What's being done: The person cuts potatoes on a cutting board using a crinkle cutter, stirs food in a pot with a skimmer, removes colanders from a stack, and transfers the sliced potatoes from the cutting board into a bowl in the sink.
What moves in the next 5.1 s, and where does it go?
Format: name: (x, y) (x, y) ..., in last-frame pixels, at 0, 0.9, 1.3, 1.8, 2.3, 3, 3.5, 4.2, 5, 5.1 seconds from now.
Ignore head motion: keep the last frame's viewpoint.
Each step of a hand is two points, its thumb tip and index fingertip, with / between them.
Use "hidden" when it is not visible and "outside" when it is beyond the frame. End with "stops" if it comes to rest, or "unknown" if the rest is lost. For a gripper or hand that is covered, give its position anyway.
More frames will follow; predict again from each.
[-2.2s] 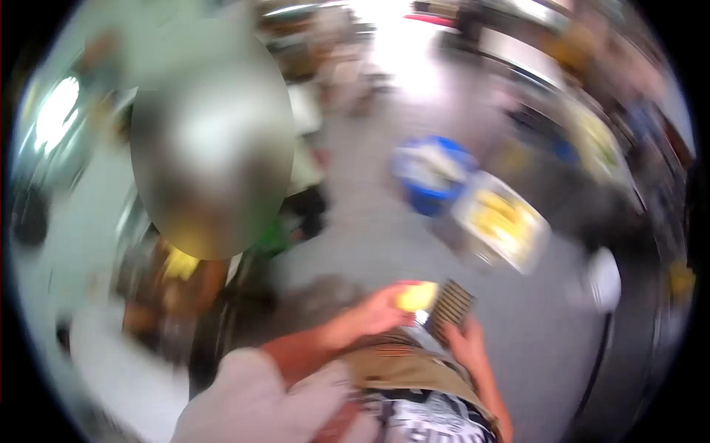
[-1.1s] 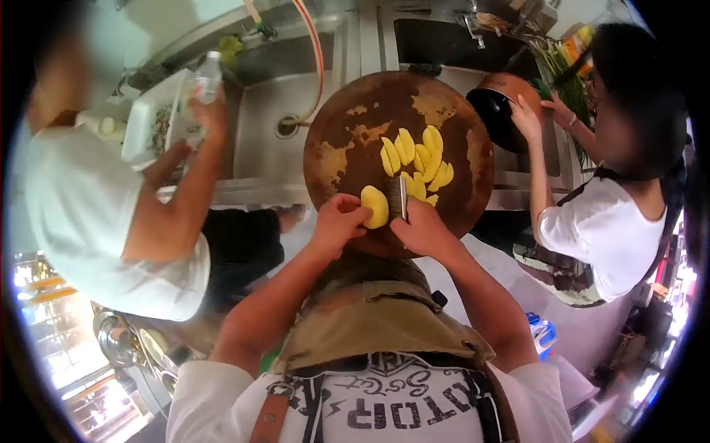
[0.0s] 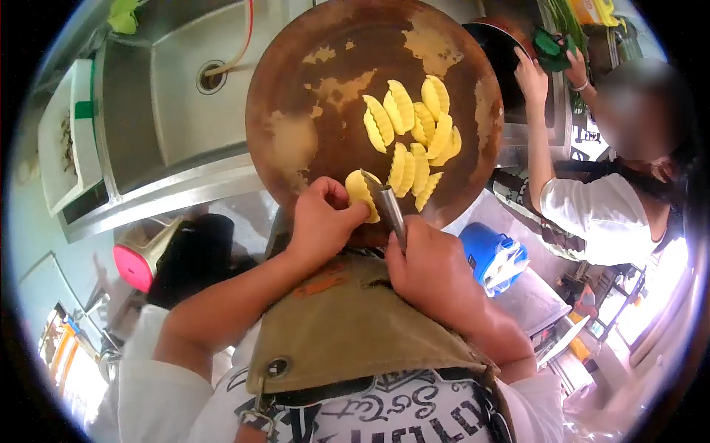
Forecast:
metal crinkle cutter: (386, 207) (374, 199) (376, 179) (411, 206) (365, 179) (386, 191) (363, 166) (344, 192) (341, 182) (355, 179)
small peeled potato: (363, 195) (366, 188) (356, 195) (323, 177) (333, 186) (337, 180) (326, 192) (343, 179) (346, 180) (340, 181)
left hand: (363, 205)/(342, 204) (364, 196)/(345, 201) (357, 203)/(340, 201) (326, 194)/(312, 161) (323, 228)/(316, 201) (331, 209)/(343, 187) (306, 216)/(309, 195) (325, 212)/(339, 198) (320, 217)/(334, 204) (328, 211)/(343, 198)
right hand: (394, 243)/(406, 241) (387, 238)/(395, 232) (384, 207)/(397, 205) (415, 227)/(426, 221) (364, 207)/(377, 201) (383, 222)/(397, 228) (367, 202)/(379, 207) (370, 236)/(376, 235) (365, 221)/(370, 220) (367, 214)/(380, 214)

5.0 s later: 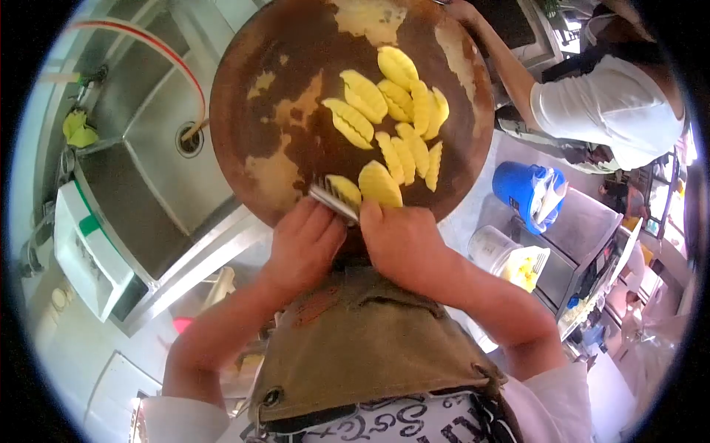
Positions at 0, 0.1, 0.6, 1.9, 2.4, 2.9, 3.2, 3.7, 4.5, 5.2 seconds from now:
metal crinkle cutter: (335, 200) (348, 192) (338, 223) (353, 213) (360, 207) (319, 200) (314, 193) (486, 190) (305, 178) (326, 191)
small peeled potato: (343, 193) (335, 199) (329, 201) (323, 211) (300, 201) (304, 193) (303, 194) (317, 194) (321, 165) hidden
small ridged potato slab: (379, 185) (379, 185) (379, 185) (379, 185) (379, 185) (379, 185) (379, 185) (379, 185) (283, 223) (312, 183)
left hand: (333, 238)/(340, 222) (336, 232)/(343, 216) (325, 242)/(330, 227) (322, 240)/(327, 223) (302, 220)/(289, 220) (319, 208)/(315, 216) (320, 212)/(315, 218) (342, 224)/(321, 187) (286, 235)/(269, 211) (318, 232)/(324, 207)
right hand: (376, 229)/(379, 226) (374, 221)/(387, 217) (371, 258)/(379, 249) (370, 247)/(388, 243) (372, 236)/(392, 232) (347, 242)/(356, 234) (336, 224)/(349, 219) (492, 215)/(485, 208) (338, 202)/(348, 191) (358, 228)/(368, 223)

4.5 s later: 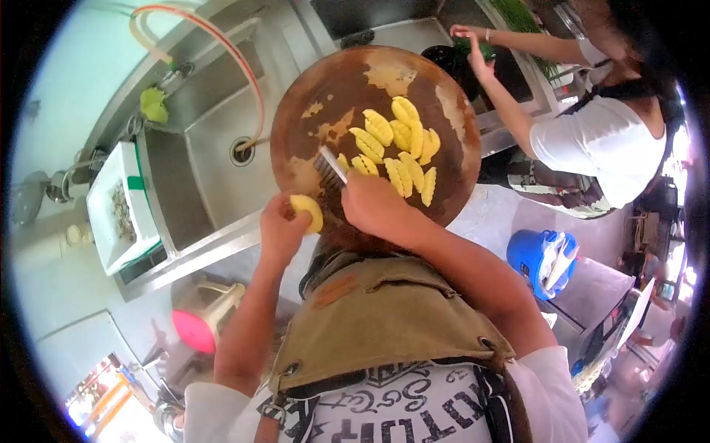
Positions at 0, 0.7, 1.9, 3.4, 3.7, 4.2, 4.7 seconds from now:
metal crinkle cutter: (331, 171) (342, 180) (339, 183) (336, 187) (357, 173) (440, 268) (457, 300)
small ridged potato slab: (307, 213) (336, 187) (336, 181) (336, 185) (340, 189) hidden hidden
left hand: (307, 214)/(300, 197) (331, 218)/(340, 198) (335, 215)/(341, 198) (331, 221)/(332, 204) (334, 223)/(335, 205) (362, 171)/(359, 141) (430, 205)/(443, 192)
right hand: (350, 191)/(358, 188) (359, 207)/(367, 206) (352, 213)/(359, 210) (340, 210)/(353, 205) (360, 188)/(375, 178) (437, 283)/(438, 276) (455, 311)/(451, 305)

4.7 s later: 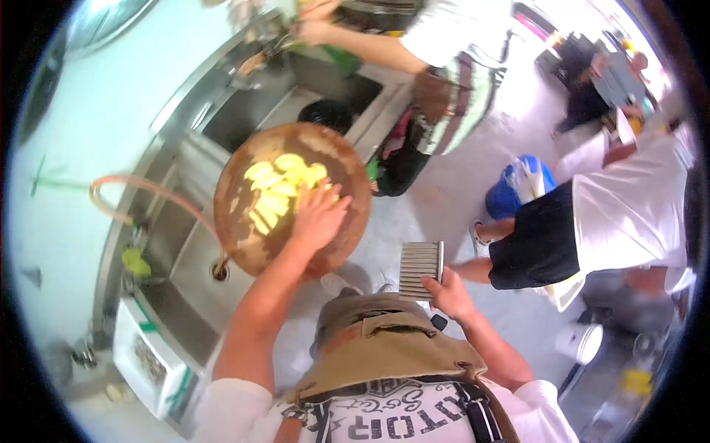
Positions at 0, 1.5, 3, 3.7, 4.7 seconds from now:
metal crinkle cutter: (422, 270) (497, 406) (542, 354) (551, 355) (307, 219)
long peeled potato: hidden hidden (597, 244) (566, 304) (281, 265)
left hand: (342, 214)/(345, 198) (469, 265)/(466, 261) (595, 247)/(593, 244) (566, 297)/(563, 297) (289, 265)/(276, 265)
right hand: (425, 279)/(422, 278) (496, 410)/(493, 406) (544, 356)/(539, 356) (550, 359)/(546, 359) (317, 223)/(324, 214)

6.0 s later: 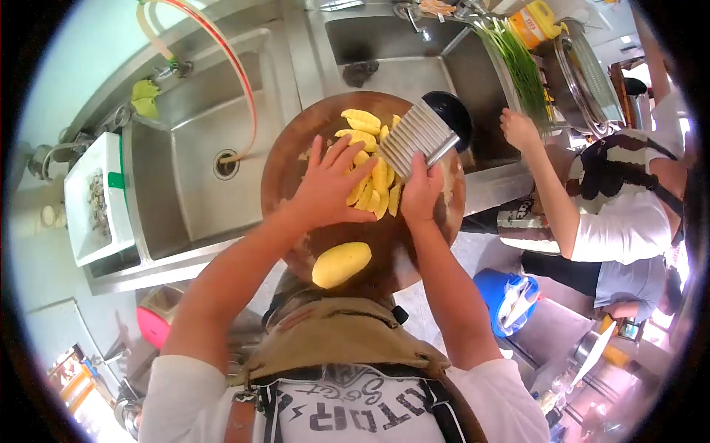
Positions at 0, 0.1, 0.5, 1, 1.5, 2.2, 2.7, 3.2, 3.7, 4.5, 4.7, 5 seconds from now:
metal crinkle cutter: (418, 138) (431, 153) (384, 260) (354, 248) (360, 243) (344, 248) (338, 242) (346, 241) (379, 254) (374, 253) (358, 243) (352, 246)
long peeled potato: (341, 265) (341, 265) (331, 250) (334, 253) (339, 250) (333, 246) (331, 242) (329, 239) (332, 243) (315, 254) stops
large ridged potato slab: hidden hidden hidden hidden hidden hidden hidden (349, 230) (354, 246) (381, 239) stops
left hand: (370, 210)/(373, 159) (352, 228)/(342, 189) (334, 267)/(318, 237) (333, 264)/(325, 260) (340, 253)/(321, 257) (336, 257)/(316, 259) (335, 255)/(314, 257) (331, 258)/(314, 258) (330, 255)/(318, 235) (314, 276)/(305, 257) (304, 274)/(298, 257) (304, 273)/(298, 252)
right hand: (421, 155)/(419, 146) (430, 170)/(430, 159) (387, 270)/(386, 264) (357, 272)/(365, 270) (362, 268)/(375, 269) (346, 278)/(360, 281) (340, 275)/(351, 276) (344, 265)/(361, 263) (381, 272)/(395, 273) (381, 272)/(393, 270) (363, 265)/(375, 265) (355, 267)/(369, 267)

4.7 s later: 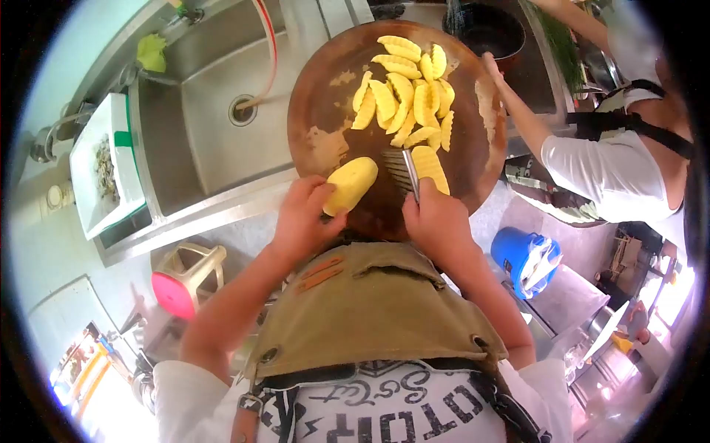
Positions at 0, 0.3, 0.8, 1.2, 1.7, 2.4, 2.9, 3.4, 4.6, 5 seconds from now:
metal crinkle cutter: (403, 173) (395, 176) (392, 177) (397, 172) (397, 157) (365, 179) (362, 173) (372, 173) (352, 185) (364, 163)
long peeled potato: (351, 185) (349, 185) (353, 186) (353, 186) (359, 191) (362, 176) (361, 172) (356, 178) (358, 183) (349, 180)
left hand: (338, 211)/(332, 190) (339, 210)/(333, 184) (339, 210)/(338, 183) (324, 203)/(322, 182) (341, 215)/(343, 201) (354, 213)/(361, 201) (354, 209)/(363, 195) (353, 212)/(361, 195) (347, 223)/(355, 204) (347, 212)/(354, 196)
right hand: (409, 198)/(422, 199) (399, 201)/(415, 201) (395, 202)/(409, 202) (402, 198)/(416, 200) (404, 181)/(416, 183) (390, 209)/(393, 206) (387, 203)/(391, 199) (397, 204)/(401, 201) (374, 218)/(377, 214) (382, 195)/(391, 193)

